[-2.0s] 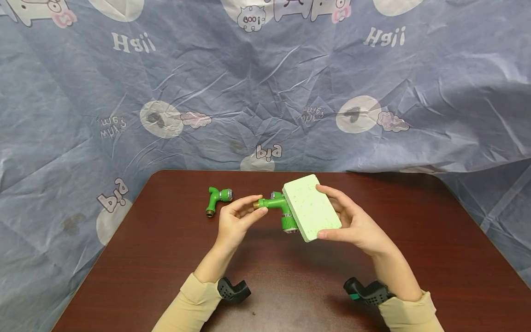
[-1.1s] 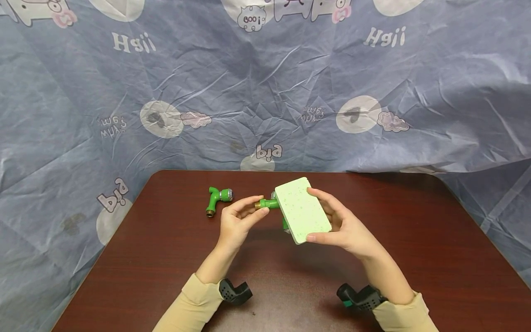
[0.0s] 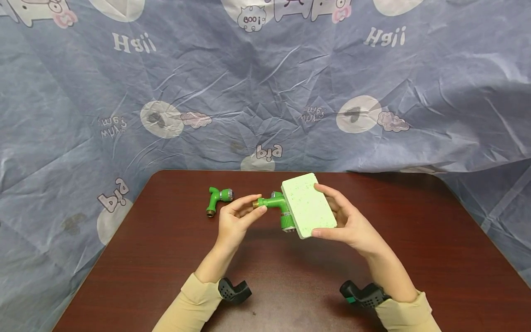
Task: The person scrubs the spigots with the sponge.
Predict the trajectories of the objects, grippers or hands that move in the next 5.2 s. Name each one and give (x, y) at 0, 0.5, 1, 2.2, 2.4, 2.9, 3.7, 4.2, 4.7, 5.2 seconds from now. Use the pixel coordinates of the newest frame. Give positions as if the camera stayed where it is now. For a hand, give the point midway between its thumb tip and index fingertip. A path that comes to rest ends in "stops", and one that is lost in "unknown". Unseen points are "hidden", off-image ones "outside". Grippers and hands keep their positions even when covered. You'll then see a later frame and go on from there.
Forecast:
light green sponge: (309, 206) (306, 213) (327, 200) (318, 199) (316, 198) (314, 202) (315, 203) (320, 198) (326, 198) (327, 206)
green spigot: (280, 206) (275, 203) (280, 202) (284, 207) (286, 208) (288, 213) (289, 215) (285, 209) (281, 204) (276, 199)
left hand: (268, 203) (267, 202) (264, 200) (269, 204) (272, 205) (276, 209) (278, 213) (272, 207) (268, 203) (265, 202)
right hand: (320, 210) (318, 217) (340, 204) (330, 205) (329, 203) (326, 206) (327, 204) (332, 200) (338, 203) (340, 209)

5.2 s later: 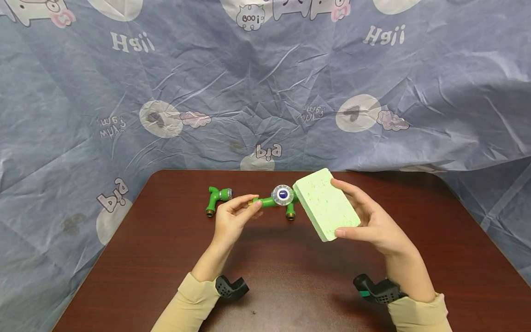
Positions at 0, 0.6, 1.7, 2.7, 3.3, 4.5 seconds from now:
light green sponge: (327, 205) (316, 211) (324, 205) (327, 201) (327, 202) (323, 204)
green spigot: (275, 198) (279, 206) (275, 197) (253, 187) (246, 192) (245, 196)
left hand: (265, 201) (270, 204) (264, 199) (246, 194) (242, 199) (247, 203)
right hand: (340, 208) (330, 213) (336, 208) stops

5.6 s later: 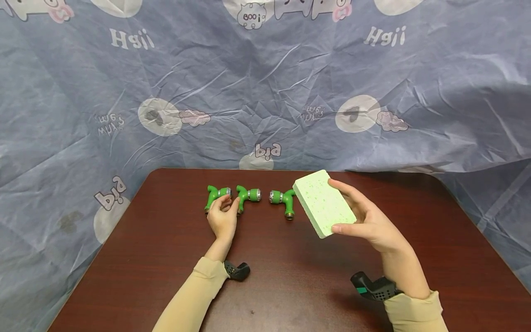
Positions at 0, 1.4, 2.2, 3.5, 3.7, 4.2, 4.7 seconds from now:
light green sponge: (324, 204) (326, 202) (330, 200) (333, 197) (334, 198) (328, 200) (316, 203)
left hand: (241, 196) (296, 209) (292, 208) (282, 203) (280, 200) (271, 201) (275, 206)
right hand: (336, 206) (338, 205) (342, 202) (345, 199) (346, 200) (339, 201) (328, 204)

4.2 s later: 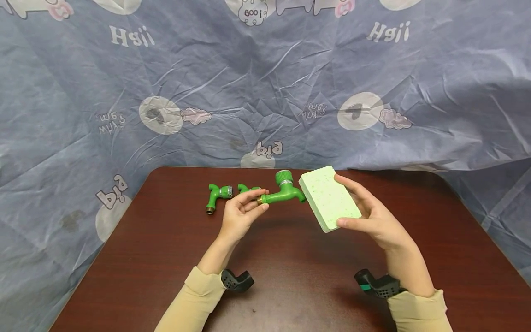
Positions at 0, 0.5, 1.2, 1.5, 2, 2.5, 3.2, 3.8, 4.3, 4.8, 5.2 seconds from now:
light green sponge: (330, 198) (318, 201) (316, 203) (316, 203) (316, 206) (316, 201) (311, 205) (300, 217) (299, 216) (319, 204) (325, 195)
green spigot: (285, 191) (286, 199) (288, 202) (288, 202) (285, 201) (284, 197) (283, 205) (284, 182) (280, 186) (281, 191) (290, 197)
right hand: (342, 200) (330, 203) (328, 206) (327, 206) (328, 208) (328, 204) (323, 208) (312, 219) (311, 219) (330, 206) (337, 197)

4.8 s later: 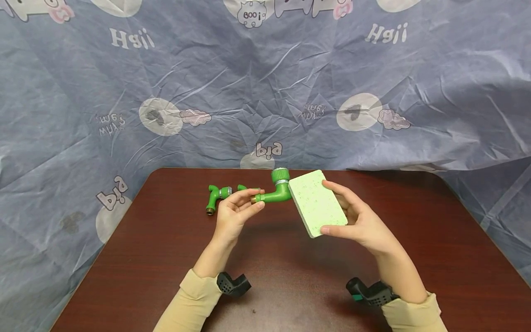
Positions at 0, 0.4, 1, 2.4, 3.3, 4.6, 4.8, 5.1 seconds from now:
light green sponge: (318, 204) (325, 195) (322, 200) (317, 195) (315, 196) (301, 213) (298, 215) (308, 204)
green spigot: (280, 192) (290, 198) (285, 194) (288, 201) (286, 205) (267, 201) (266, 203) (278, 202)
left hand: (267, 198) (276, 204) (271, 201) (277, 208) (277, 207) (273, 203) stops
right hand: (329, 206) (336, 198) (334, 202) (329, 201) (328, 201) (313, 217) (310, 218) (320, 208)

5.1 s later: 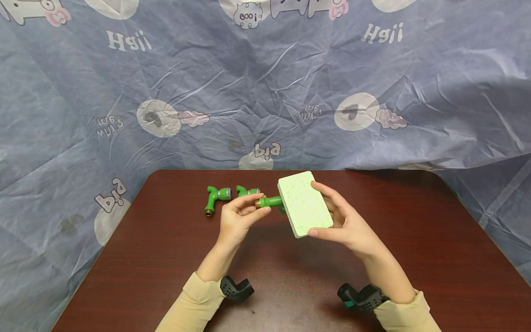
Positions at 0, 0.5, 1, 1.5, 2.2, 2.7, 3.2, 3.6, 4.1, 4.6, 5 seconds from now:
light green sponge: (305, 204) (321, 196) (316, 201) (320, 195) (315, 197) (314, 197) (314, 197) (315, 196) (316, 193) (316, 195) (320, 206)
green spigot: (276, 202) (280, 197) (280, 197) (281, 198) (287, 206) (287, 206) (289, 209) (291, 212) (292, 214) (290, 213) (287, 209)
left hand: (271, 202) (267, 200) (266, 199) (267, 201) (276, 206) (277, 207) (277, 208) (278, 208) (280, 210) (278, 209) (274, 206)
right hand: (317, 207) (334, 199) (329, 204) (332, 199) (327, 201) (325, 203) (326, 202) (326, 201) (327, 199) (327, 201) (333, 210)

